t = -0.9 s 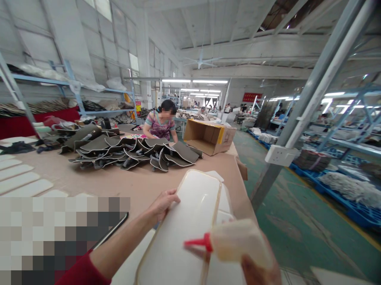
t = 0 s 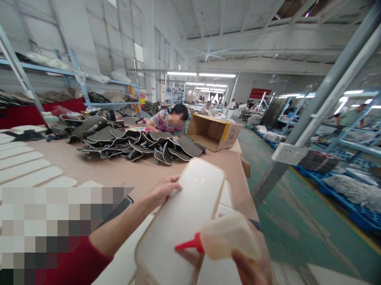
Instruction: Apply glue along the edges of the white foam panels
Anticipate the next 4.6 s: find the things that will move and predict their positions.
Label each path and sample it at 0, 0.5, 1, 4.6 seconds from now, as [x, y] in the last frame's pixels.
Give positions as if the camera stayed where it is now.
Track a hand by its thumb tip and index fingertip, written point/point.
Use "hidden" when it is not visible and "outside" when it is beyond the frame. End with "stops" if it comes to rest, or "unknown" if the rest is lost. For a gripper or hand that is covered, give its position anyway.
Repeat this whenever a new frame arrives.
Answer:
glue squeeze bottle with red nozzle: [225, 237] [251, 219] [246, 209] [284, 208]
white foam panel with glued edges: [183, 222] [181, 221] [182, 215] [170, 207]
left hand: [184, 191]/[190, 181] [180, 192]/[187, 182] [179, 190]/[185, 181] [151, 213]/[155, 194]
right hand: [239, 233]/[242, 206] [252, 224]/[253, 213] [246, 216]/[250, 207] [303, 209]/[287, 200]

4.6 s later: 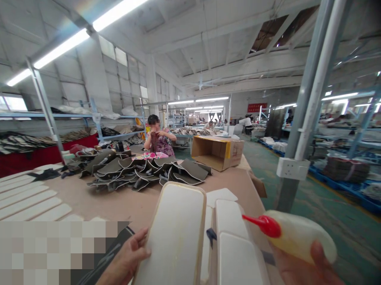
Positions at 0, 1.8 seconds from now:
glue squeeze bottle with red nozzle: [295, 235] outside
white foam panel with glued edges: [174, 241] [184, 279]
left hand: [155, 249]/[160, 227] [172, 246]/[179, 227]
right hand: [312, 234]/[296, 224] outside/[338, 262]

